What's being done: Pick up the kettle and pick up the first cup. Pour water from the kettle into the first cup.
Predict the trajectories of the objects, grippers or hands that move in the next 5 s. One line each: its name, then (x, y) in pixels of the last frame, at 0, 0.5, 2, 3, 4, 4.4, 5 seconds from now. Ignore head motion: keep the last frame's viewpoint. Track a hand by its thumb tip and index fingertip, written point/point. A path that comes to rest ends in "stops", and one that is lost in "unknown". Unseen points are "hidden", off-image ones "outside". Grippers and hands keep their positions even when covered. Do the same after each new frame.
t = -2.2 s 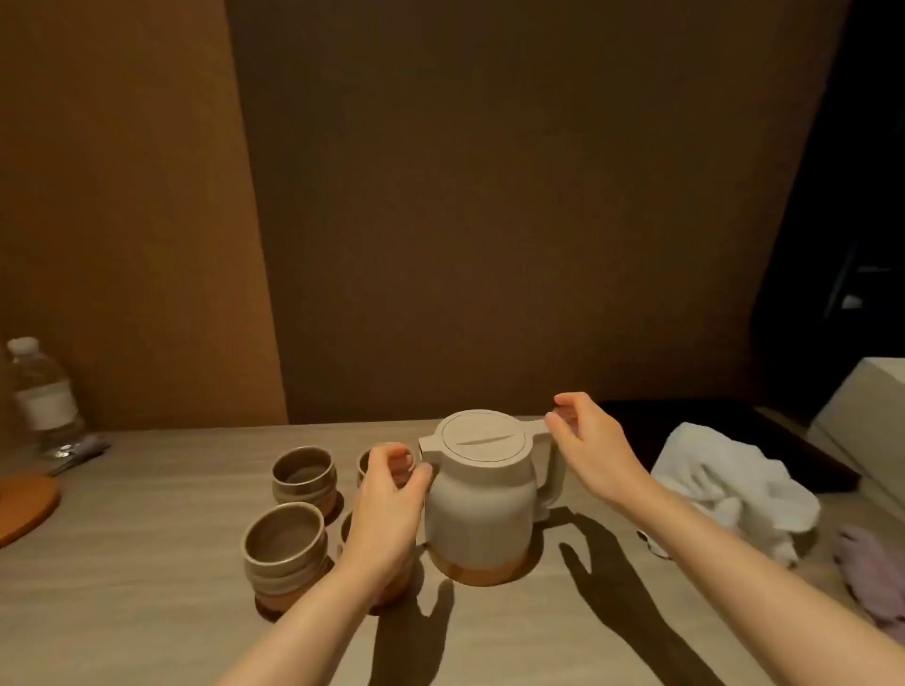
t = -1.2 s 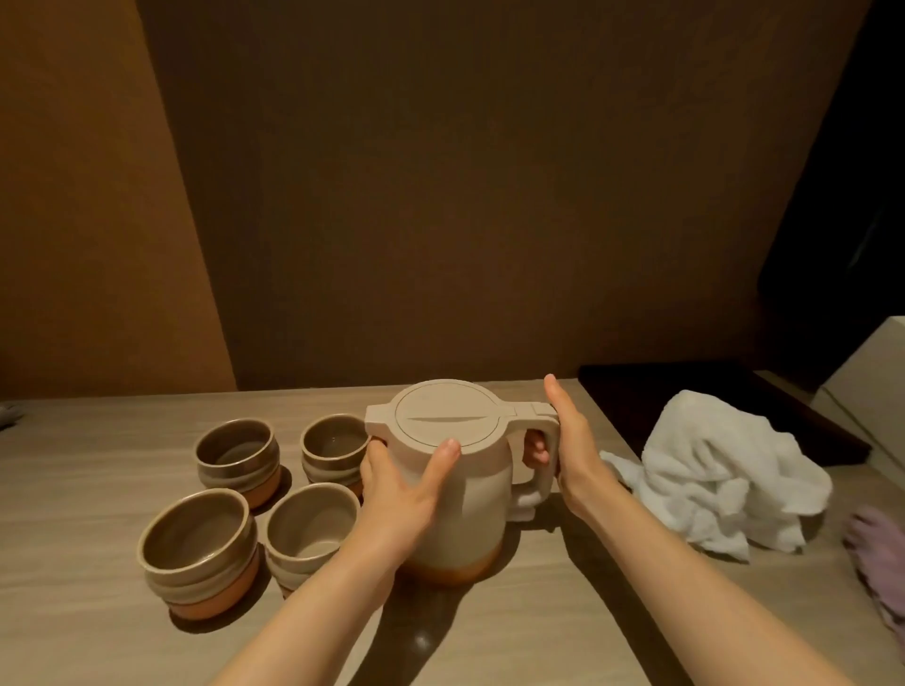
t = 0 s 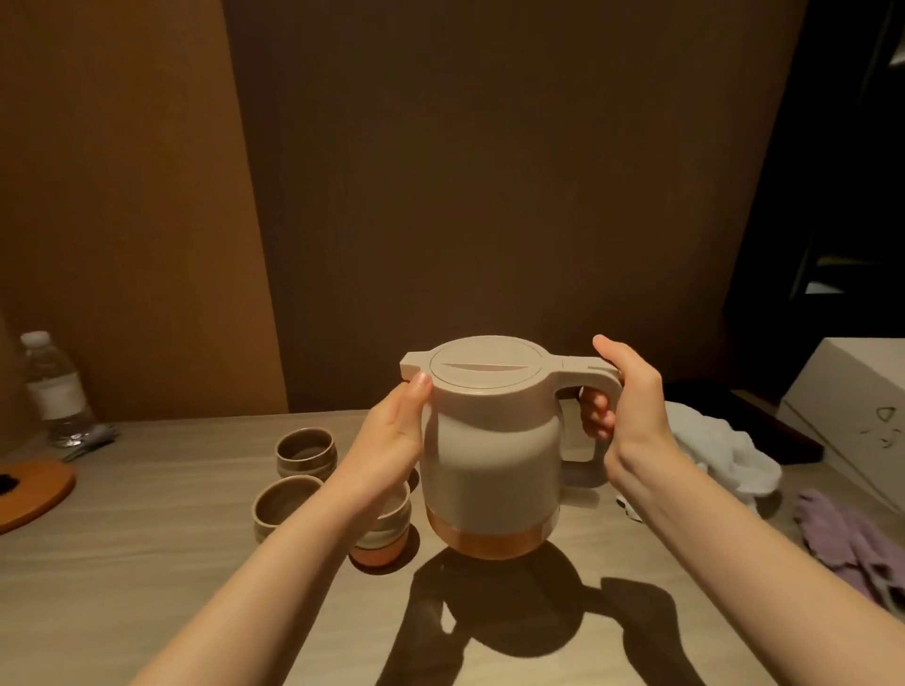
white kettle with orange base: (491, 450) (490, 484) (500, 491) (493, 526) stops
beige ribbed ceramic cup: (379, 523) (379, 523) (373, 461) (367, 463) (369, 480) (367, 488) (370, 499)
left hand: (429, 365)/(452, 365) (375, 533)/(337, 503) (408, 498)/(353, 426) (395, 513)/(360, 420) (398, 529)/(358, 441) (403, 534)/(357, 450) (407, 542)/(354, 461)
right hand: (595, 338)/(590, 384) (591, 366)/(588, 417) (596, 359)/(596, 421) (560, 379)/(576, 447) (546, 382)/(558, 438) (542, 385)/(554, 437) (535, 384)/(548, 435)

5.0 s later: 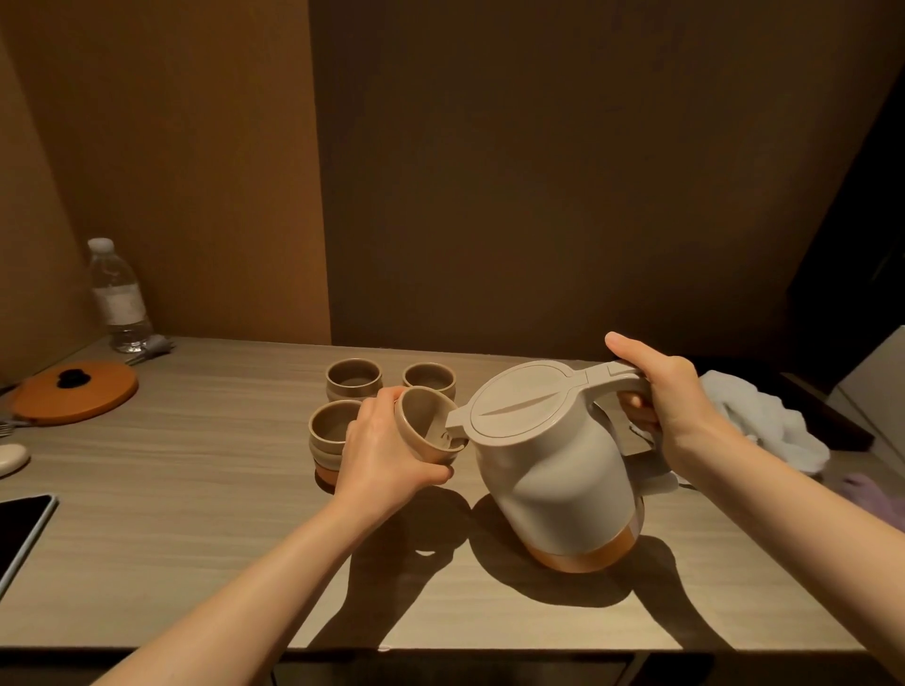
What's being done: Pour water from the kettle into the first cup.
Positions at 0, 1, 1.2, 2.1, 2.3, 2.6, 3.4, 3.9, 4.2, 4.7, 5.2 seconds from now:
beige ribbed ceramic cup: (424, 427) (428, 436) (429, 438) (431, 449) (431, 452) (430, 453) (441, 446) (443, 429) (444, 430) (446, 439) (442, 441)
left hand: (458, 471)/(411, 390) (463, 477)/(413, 399) (465, 480)/(414, 402) (471, 489)/(418, 417) (472, 493)/(418, 420) (471, 494)/(416, 421) (482, 481)/(425, 416) (482, 458)/(422, 399) (480, 455)/(420, 402) (477, 464)/(422, 413) (467, 466)/(419, 410)
right hand: (609, 332)/(618, 384) (600, 330)/(615, 383) (598, 328)/(612, 382) (594, 333)/(613, 382) (593, 335)/(609, 384) (590, 334)/(611, 385) (603, 333)/(615, 382) (618, 349)/(625, 399) (623, 356)/(627, 406) (636, 369)/(641, 417) (640, 377)/(640, 423)

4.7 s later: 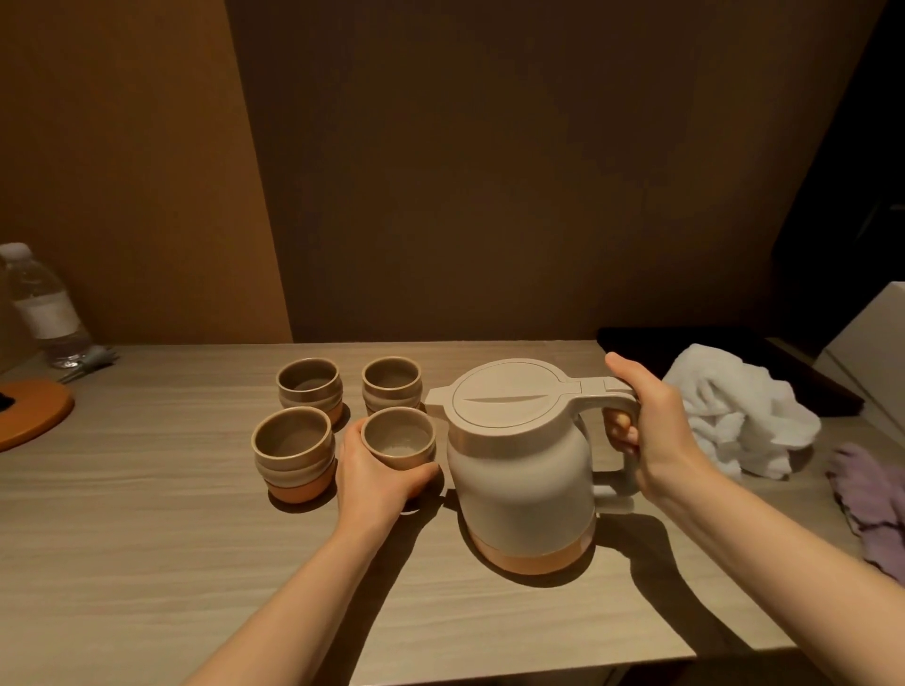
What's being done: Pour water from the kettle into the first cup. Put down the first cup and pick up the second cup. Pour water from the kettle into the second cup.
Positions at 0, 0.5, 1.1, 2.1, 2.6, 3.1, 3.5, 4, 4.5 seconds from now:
white kettle with orange base: (519, 470) (523, 471) (521, 475) (518, 474) (517, 481) (507, 492) (505, 510) (511, 515) (514, 520)
beige ribbed ceramic cup: (296, 454) (296, 454) (296, 454) (295, 452) (279, 449) (326, 444) (340, 471) (351, 462) (360, 475)
left hand: (442, 468)/(379, 416) (431, 471)/(377, 412) (354, 507)/(334, 460) (338, 465)/(268, 428) (326, 465)/(253, 416) (368, 483)/(310, 404) (381, 526)/(334, 423) (382, 519)/(347, 412) (386, 534)/(359, 426)
right hand: (607, 354)/(613, 408) (612, 362)/(613, 416) (610, 364)/(609, 419) (603, 362)/(602, 420) (603, 365)/(601, 424) (596, 347)/(602, 414) (588, 346)/(596, 416) (568, 345)/(581, 414) (555, 347)/(573, 410)

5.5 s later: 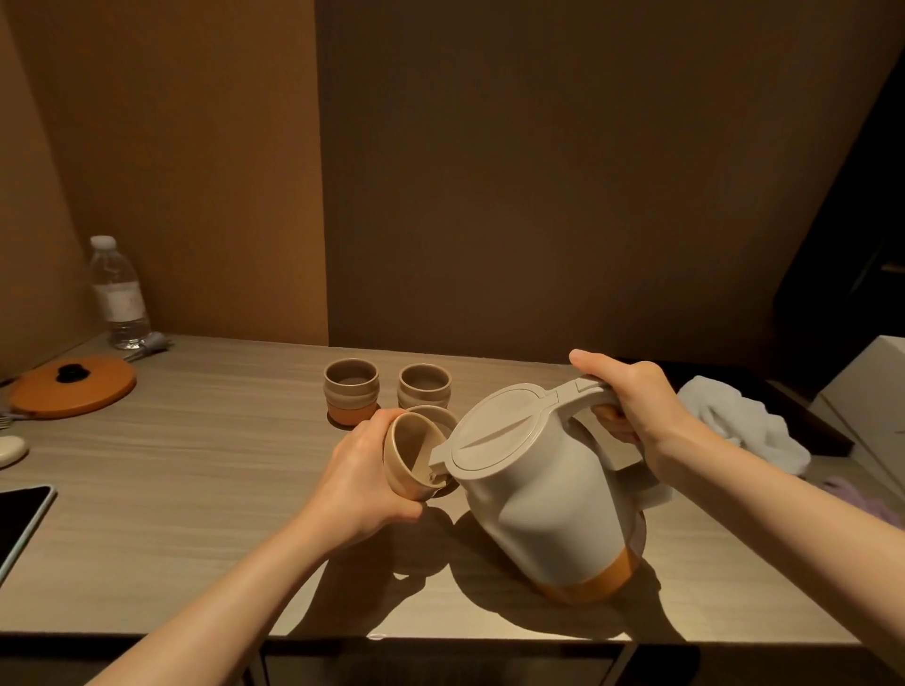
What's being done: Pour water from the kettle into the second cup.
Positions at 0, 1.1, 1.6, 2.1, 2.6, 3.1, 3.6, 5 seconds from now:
white kettle with orange base: (543, 494) (543, 490) (546, 488) (543, 488) (538, 484) (535, 483) (532, 479) (513, 485)
beige ribbed ceramic cup: (413, 457) (411, 459) (411, 460) (407, 465) (403, 470) (400, 473) (398, 474) (384, 467)
left hand: (429, 508)/(416, 417) (433, 514)/(417, 420) (433, 511)/(413, 421) (436, 517)/(408, 428) (438, 521)/(405, 436) (435, 522)/(398, 436) (434, 523)/(392, 438) (424, 508)/(378, 433)
right hand: (569, 351)/(591, 401) (563, 346)/(589, 401) (563, 345)/(586, 399) (558, 343)/(584, 398) (549, 339)/(580, 398) (542, 339)/(582, 394) (539, 335)/(576, 385) (556, 344)/(571, 395)

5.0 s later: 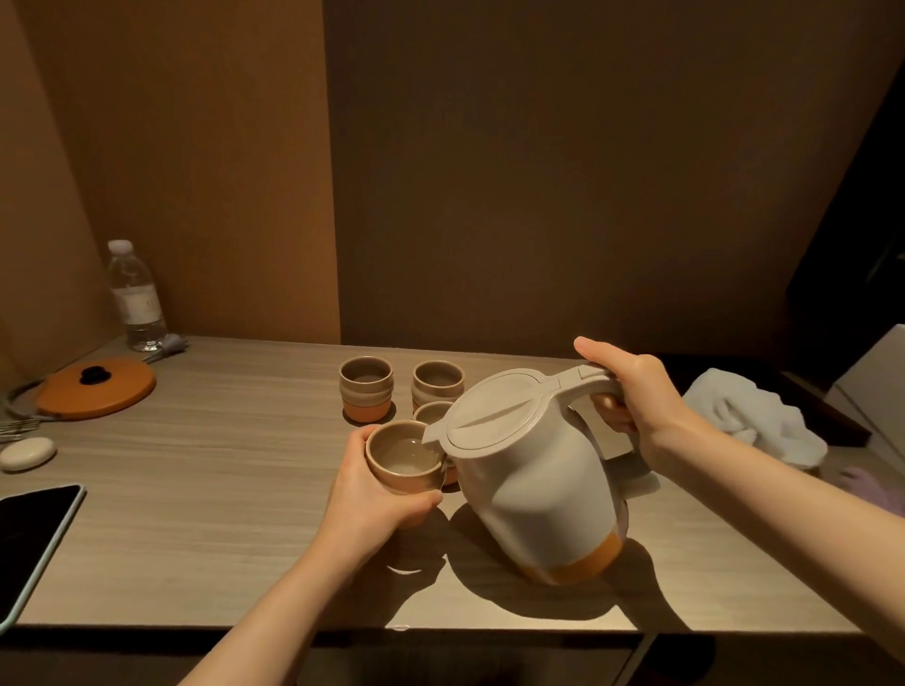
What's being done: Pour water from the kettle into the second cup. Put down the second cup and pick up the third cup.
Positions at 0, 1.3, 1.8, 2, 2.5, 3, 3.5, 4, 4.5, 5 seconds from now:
white kettle with orange base: (533, 478) (543, 444) (540, 448) (540, 451) (556, 439) (563, 421) (562, 420) (568, 416) (576, 421) (576, 455)
beige ribbed ceramic cup: (404, 463) (361, 430) stops
beige ribbed ceramic cup: (438, 383) (438, 383) (438, 383) (438, 383) (438, 383) (438, 383) (441, 384) (437, 379) (444, 333) (438, 382)
left hand: (444, 502)/(398, 429) (395, 447)/(342, 400) (398, 457)/(345, 406) (397, 453)/(348, 407) (401, 378)/(370, 348) (454, 394)/(419, 363) (460, 401)/(424, 369) (457, 387)/(420, 356) (468, 336)/(422, 301) (469, 385)/(417, 341)
right hand: (573, 339)/(590, 389) (624, 333)/(626, 383) (616, 340)/(617, 389) (619, 341)/(619, 389) (637, 331)/(643, 381) (637, 326)/(643, 372) (629, 332)/(631, 373) (639, 327)/(643, 366) (654, 325)/(662, 367) (668, 341)/(680, 397)

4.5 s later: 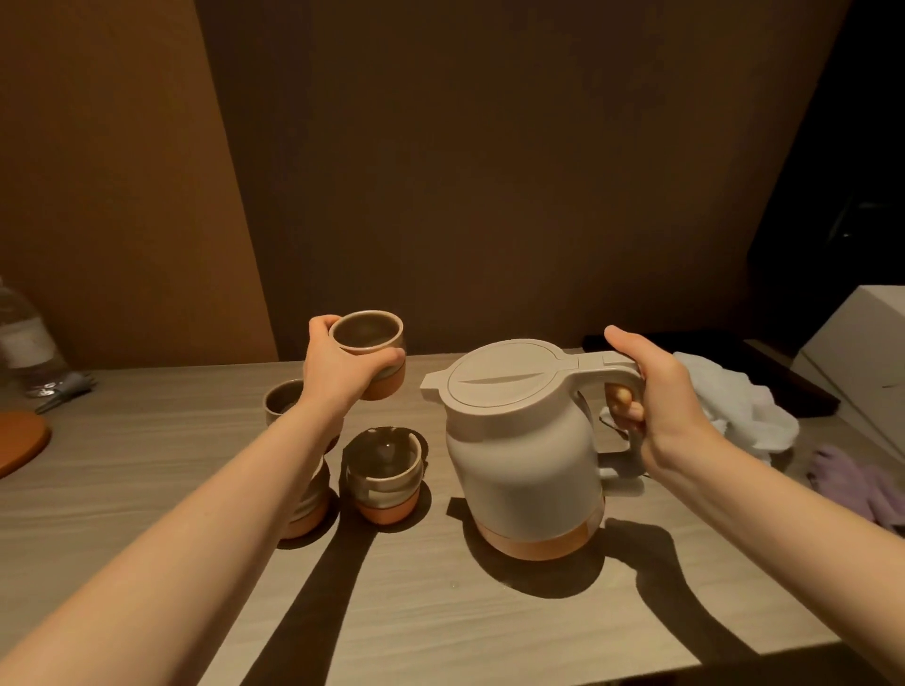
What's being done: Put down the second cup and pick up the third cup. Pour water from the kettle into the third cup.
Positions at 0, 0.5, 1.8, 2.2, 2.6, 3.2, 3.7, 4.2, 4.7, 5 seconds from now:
white kettle with orange base: (523, 450) (521, 501) (488, 565) (488, 562) (497, 564) (506, 563) (509, 558) stops
beige ribbed ceramic cup: (371, 352) (358, 417) (337, 500) (338, 484) (344, 500) (348, 525) (349, 530) (351, 536) stops
left hand: (401, 351)/(345, 315) (398, 417)/(334, 368) (372, 563)/(338, 448) (368, 549)/(338, 427) (373, 560)/(344, 447) (382, 582)/(342, 471) (385, 587)/(346, 480) (385, 592)/(345, 481) (388, 596)/(350, 489) (388, 601)/(351, 493)
right hand: (604, 327)/(615, 380) (618, 352)/(635, 424) (567, 392)/(582, 471) (559, 385)/(574, 462) (536, 376)/(557, 450) (515, 373)/(549, 438) (510, 370)/(540, 429) (503, 371)/(530, 430) (498, 373)/(529, 431) (495, 372)/(526, 430)

